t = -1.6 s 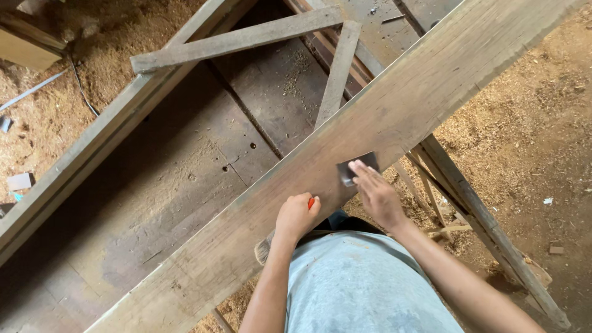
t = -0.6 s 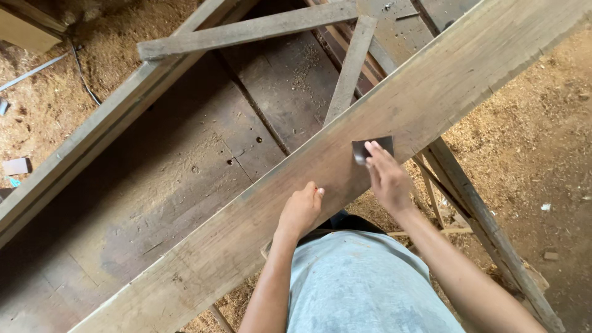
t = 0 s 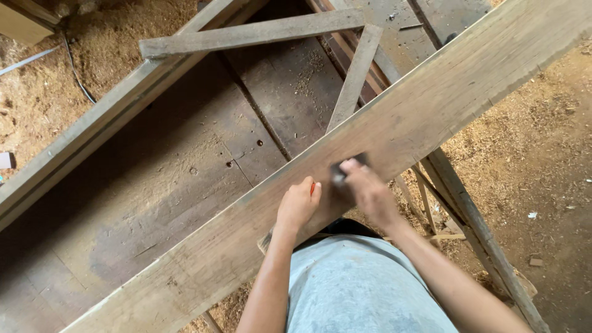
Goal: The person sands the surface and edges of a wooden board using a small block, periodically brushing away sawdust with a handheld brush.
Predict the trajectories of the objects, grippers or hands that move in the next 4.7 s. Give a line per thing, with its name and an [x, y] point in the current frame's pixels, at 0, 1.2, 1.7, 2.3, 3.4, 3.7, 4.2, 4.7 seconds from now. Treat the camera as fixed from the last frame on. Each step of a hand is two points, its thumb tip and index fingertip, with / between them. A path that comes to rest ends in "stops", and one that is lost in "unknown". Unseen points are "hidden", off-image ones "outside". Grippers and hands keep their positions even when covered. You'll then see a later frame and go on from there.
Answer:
dark sandpaper piece: [349, 169] [332, 170] [353, 145] [328, 161] [337, 143] [315, 153] [335, 149] [314, 169]
red-handled paintbrush: [267, 240] [267, 240] [267, 239] [264, 238] [264, 239] [263, 243] [243, 252] [238, 246]
left hand: [319, 183]/[313, 189] [318, 181]/[313, 187] [316, 179]/[311, 188] [316, 180]/[312, 188] [311, 180]/[306, 187] [307, 181]/[304, 186] [292, 191]/[286, 196] [288, 192]/[284, 199]
right hand: [351, 183]/[344, 179] [340, 178]/[335, 164] [345, 166]/[343, 161] [333, 171]/[328, 162] [333, 155]/[331, 155] [325, 163]/[317, 154] [333, 163]/[330, 155] [318, 177]/[313, 162]

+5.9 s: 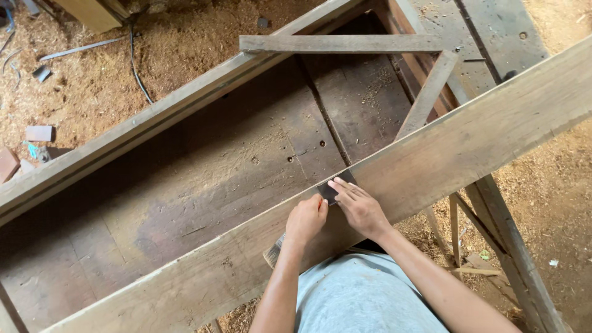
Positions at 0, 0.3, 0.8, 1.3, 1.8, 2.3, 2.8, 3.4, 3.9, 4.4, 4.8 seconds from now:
dark sandpaper piece: [337, 186] [351, 179] [340, 189] [337, 177] [331, 192] [325, 203] [369, 187] [354, 192] [357, 201] [344, 216] [371, 204]
red-handled paintbrush: [276, 250] [277, 250] [271, 253] [252, 258] [250, 260] [246, 262] [245, 261] [249, 259] [255, 258] [260, 260] [264, 263]
left hand: [326, 200]/[320, 206] [327, 199]/[320, 206] [322, 205]/[316, 209] [307, 215]/[301, 219] [303, 215]/[296, 219] [305, 220]/[298, 225] [309, 225]/[301, 228] [314, 224]/[306, 228] [321, 228]/[313, 231] stops
right hand: [345, 199]/[339, 183] [352, 190]/[346, 174] [342, 202]/[335, 186] [334, 190]/[326, 177] [332, 206]/[326, 191] [329, 212]/[324, 199] [357, 205]/[360, 191] [352, 205]/[343, 200] [348, 212]/[348, 198] [348, 222]/[340, 210] [367, 220]/[359, 212]

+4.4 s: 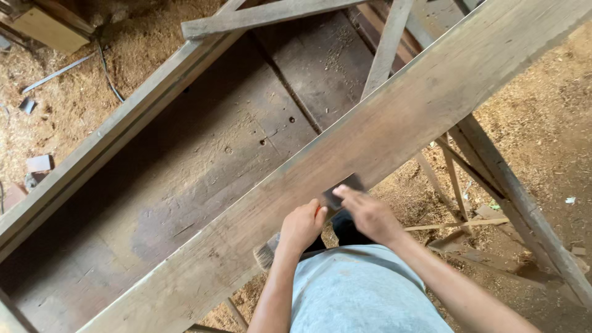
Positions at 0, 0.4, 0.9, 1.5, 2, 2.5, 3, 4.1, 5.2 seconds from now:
dark sandpaper piece: [343, 191] [370, 174] [347, 186] [363, 163] [339, 178] [322, 197] [328, 193] [289, 196] [285, 169]
red-handled paintbrush: [269, 250] [274, 252] [271, 258] [266, 262] [259, 267] [256, 267] [248, 271] [239, 267] [243, 253]
left hand: [324, 207]/[316, 211] [325, 206]/[317, 211] [319, 206]/[311, 212] [311, 209]/[306, 213] [304, 214]/[300, 217] [301, 216]/[297, 220] [292, 218]/[288, 223] [281, 211]/[277, 215] [277, 193]/[274, 200]
right hand: [348, 196]/[338, 186] [369, 191]/[360, 184] [352, 199]/[346, 190] [358, 181]/[358, 179] [331, 187]/[337, 193] [332, 209]/[325, 203] [329, 209]/[322, 196] [302, 199]/[292, 190] [299, 181]/[288, 170]

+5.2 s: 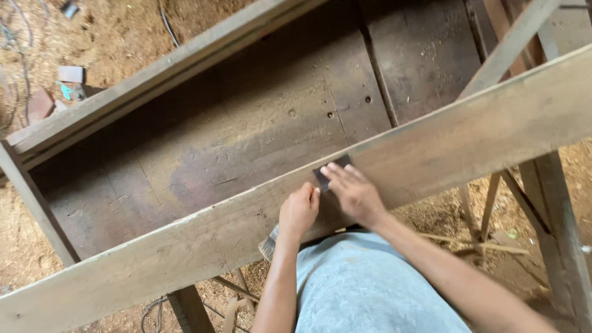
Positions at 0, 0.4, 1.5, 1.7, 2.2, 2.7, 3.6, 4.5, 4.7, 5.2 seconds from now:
dark sandpaper piece: [333, 171] [350, 165] [315, 185] [338, 173] [302, 192] [309, 182] [302, 183] [313, 179] [291, 190] [318, 184]
red-handled paintbrush: [271, 242] [265, 247] [251, 237] [247, 242] [242, 256] [245, 257] [246, 257] [232, 255] [231, 251] [222, 257]
left hand: [318, 192]/[312, 198] [316, 198]/[309, 202] [305, 200]/[301, 201] [299, 203]/[294, 204] [290, 207]/[284, 210] [290, 204]/[283, 210] [286, 200]/[282, 206] [282, 207]/[276, 212] [282, 207]/[278, 209] [272, 210]/[266, 215]
right hand: [345, 187]/[336, 173] [346, 178]/[342, 163] [321, 196]/[313, 178] [327, 186]/[324, 168] [311, 208]/[304, 202] [307, 199]/[307, 196] [313, 201]/[306, 197] [304, 191]/[301, 185] [297, 204]/[291, 192] [308, 200]/[304, 187]

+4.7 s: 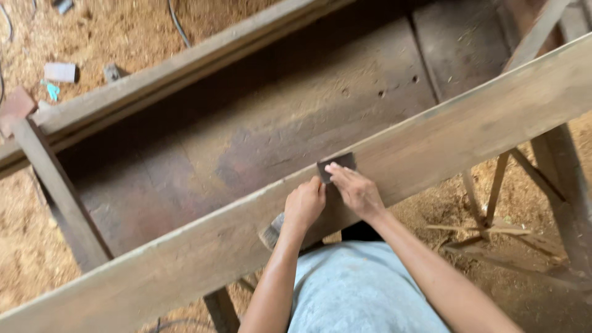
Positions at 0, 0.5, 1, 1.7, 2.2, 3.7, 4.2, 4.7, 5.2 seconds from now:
dark sandpaper piece: [337, 166] [363, 161] [332, 174] [335, 173] [343, 183] [366, 183] [349, 189] [385, 185] [359, 194]
red-handled paintbrush: [273, 231] [263, 237] [267, 246] [265, 243] [262, 244] [260, 236] [268, 240] [277, 248] [282, 255]
left hand: [324, 185]/[318, 188] [313, 188]/[305, 194] [312, 193]/[306, 200] [312, 193]/[306, 199] [313, 194]/[306, 200] [322, 205]/[313, 209] [329, 206]/[320, 209] stops
right hand: [342, 180]/[337, 168] [352, 176]/[348, 164] [336, 183]/[330, 169] [338, 180]/[332, 172] [344, 195]/[340, 190] [353, 194]/[354, 191] [353, 198]/[355, 195] [373, 195]/[372, 193] [363, 212]/[355, 199]

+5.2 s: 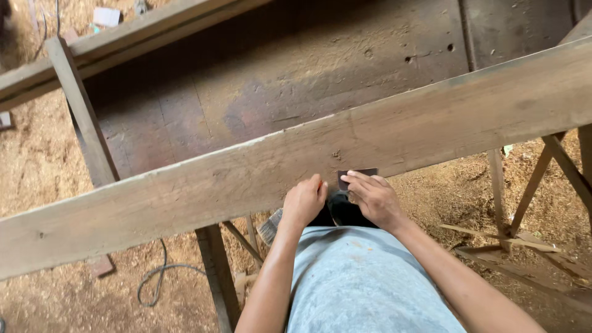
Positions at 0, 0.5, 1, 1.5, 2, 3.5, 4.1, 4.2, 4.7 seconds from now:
dark sandpaper piece: [356, 177] [370, 179] [350, 185] [366, 174] [353, 173] [353, 180] [333, 186] [336, 186] [344, 180]
red-handled paintbrush: [271, 226] [260, 223] [262, 218] [261, 217] [266, 222] [269, 236] stops
left hand: [325, 184]/[317, 189] [323, 190]/[313, 193] [325, 186]/[316, 190] [318, 180]/[309, 186] [318, 176]/[310, 182] [308, 184]/[305, 188] [303, 180]/[301, 183] stops
right hand: [357, 195]/[352, 181] [363, 192]/[353, 179] [354, 201]/[348, 192] [362, 190]/[353, 186] [358, 193]/[346, 181] [352, 198]/[341, 168] [341, 196]/[328, 173] [342, 198]/[330, 175] [341, 194]/[331, 169]

